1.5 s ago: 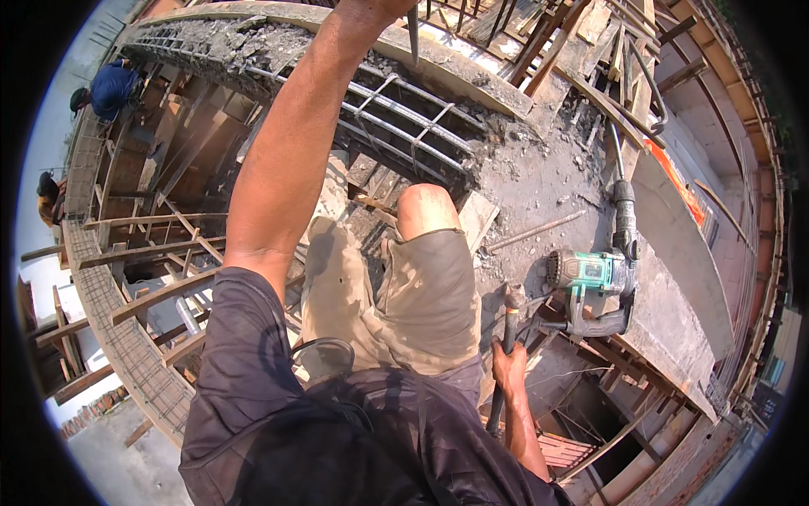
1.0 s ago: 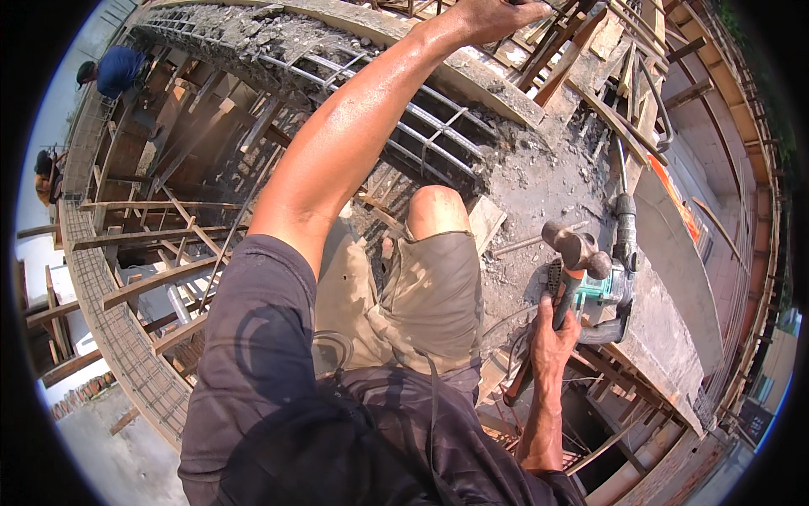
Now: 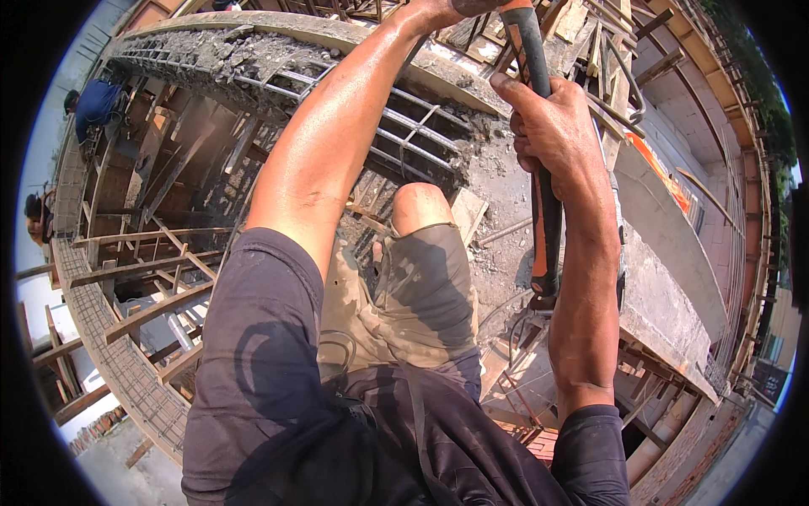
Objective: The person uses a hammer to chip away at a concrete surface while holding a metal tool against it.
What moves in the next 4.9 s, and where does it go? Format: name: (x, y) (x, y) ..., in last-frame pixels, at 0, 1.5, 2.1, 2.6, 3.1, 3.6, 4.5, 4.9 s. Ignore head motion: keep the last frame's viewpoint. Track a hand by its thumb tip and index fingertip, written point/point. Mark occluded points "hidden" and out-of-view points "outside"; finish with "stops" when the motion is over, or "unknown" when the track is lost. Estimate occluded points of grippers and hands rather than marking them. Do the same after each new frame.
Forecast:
hammer with black and orange handle: (542, 120) (674, 209) (575, 76) (525, 84) (493, 160) (530, 309) (555, 244) (529, 80)
steel chisel: (417, 47) hidden (392, 59) (391, 60) (386, 42) (382, 55) (420, 20) (417, 60)
left hand: (492, 3)/(479, 4) outside/(446, 1) outside outside outside outside/(398, 3) outside/(445, 21) outside/(480, 6)
right hand: (496, 78)/(521, 108) (696, 114)/(679, 149) outside/(533, 34) (455, 5)/(492, 45) (465, 156)/(482, 176) (513, 291)/(522, 305) (529, 238)/(540, 260) (486, 44)/(507, 71)

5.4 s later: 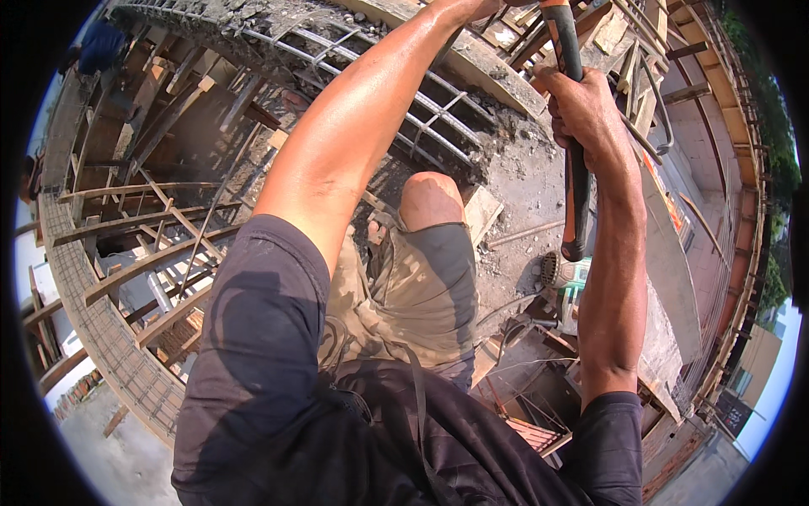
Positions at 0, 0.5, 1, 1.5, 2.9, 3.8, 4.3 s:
hammer with black and orange handle: (573, 108) (539, 217) (539, 303) (528, 323) (554, 297) (646, 251) (719, 220)
steel chisel: (450, 42) (437, 40) (420, 39) (579, 217) (532, 124) (498, 79) (496, 81)
left hand: outside outside outside (613, 200)/(566, 203) (548, 112)/(537, 122) (534, 71)/(532, 67) (529, 79)/(526, 78)
right hand: (537, 72)/(555, 95) (519, 190)/(535, 209) (526, 274)/(536, 293) (514, 298)/(522, 316) (535, 271)/(536, 295) (645, 193)/(629, 230) unknown

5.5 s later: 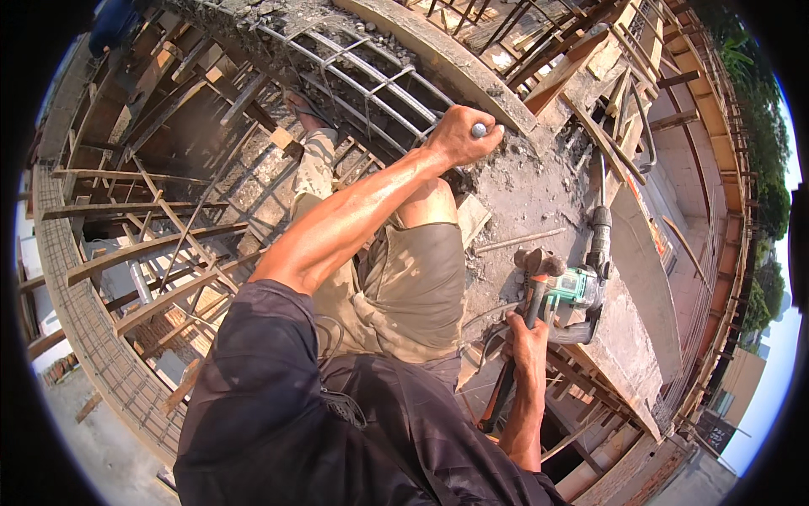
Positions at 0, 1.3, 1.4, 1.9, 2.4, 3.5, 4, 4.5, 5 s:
hammer with black and orange handle: (522, 335) (473, 353) (471, 351) (474, 352) (479, 349) (618, 204) (573, 206) (521, 169) (499, 167)
steel chisel: (475, 130) (446, 56) (443, 52) (423, 44) (440, 52) (452, 54) (419, 62) stops
left hand: (500, 131)/(488, 136) outside/(459, 3) outside (431, 8)/(429, 21) (468, 32)/(469, 26) (481, 41)/(489, 35) (450, 45)/(455, 33) (449, 45)/(455, 23) (452, 54)/(456, 39)
right hand: (511, 315)/(516, 329) (464, 335)/(466, 348) (463, 335)/(465, 349) (465, 336)/(468, 350) (471, 332)/(473, 345) (645, 76)/(647, 167) (536, 83)/(557, 136) (469, 122)/(496, 161) (467, 141)/(480, 163)

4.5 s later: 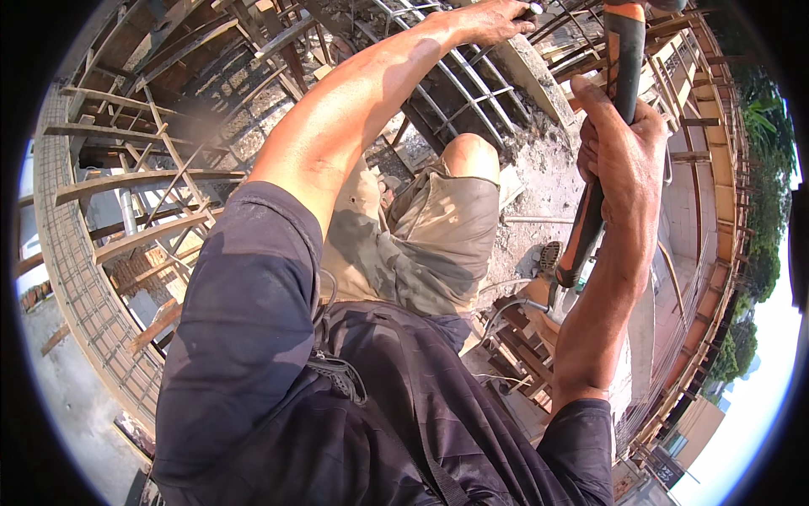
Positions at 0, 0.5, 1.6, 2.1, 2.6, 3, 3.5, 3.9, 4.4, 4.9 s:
hammer with black and orange handle: (611, 133) (570, 136) (642, 94) (701, 95) (706, 147) (556, 162) (528, 309) (496, 321) (490, 319) (489, 321)
steel chisel: (502, 33) (502, 35) (499, 32) (499, 30) (491, 35) (503, 26) (470, 7) (541, 57) (542, 89) (463, 6)
left hand: (534, 27)/(540, 11) (530, 36)/(536, 25) (524, 31)/(523, 17) (526, 31)/(520, 21) (523, 37)/(515, 25) (530, 34)/(517, 16) outside (572, 58)/(557, 60) (594, 107)/(578, 108) outside
right hand: (580, 84)/(588, 123) (548, 106)/(553, 129) (622, 45)/(607, 66) unknown

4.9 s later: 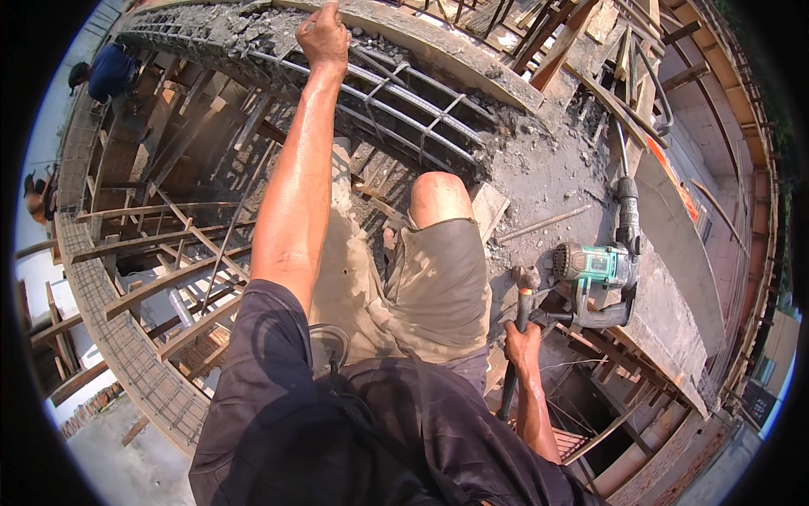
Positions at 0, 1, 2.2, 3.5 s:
steel chisel: (354, 53) (406, 67) (349, 155) (332, 132)
left hand: (341, 6)/(341, 30) outside/(397, 13) (289, 110)/(311, 148) (337, 110)/(344, 126)
right hand: (508, 323)/(511, 337) (505, 316)/(507, 328) (508, 311)/(509, 322) (509, 308)/(510, 318)

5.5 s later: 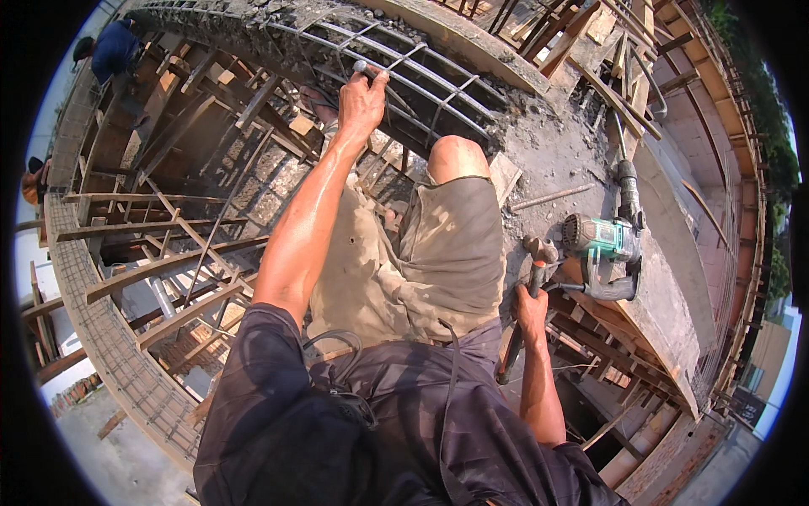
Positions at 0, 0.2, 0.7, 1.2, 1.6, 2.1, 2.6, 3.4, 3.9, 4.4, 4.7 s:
steel chisel: (386, 91) (375, 83) (379, 73) (378, 82) (392, 105) (411, 116) (399, 109) (357, 163) (384, 191) (380, 164) (388, 184)
left hand: (384, 74)/(377, 78) (374, 65)/(374, 70) (385, 52)/(377, 51) (379, 67)/(376, 69) (398, 87)/(390, 93) (427, 90)/(423, 94) (415, 99)/(422, 100) (361, 172)/(363, 171) (385, 207)/(385, 199) (377, 195)/(373, 178) (381, 208)/(379, 193)

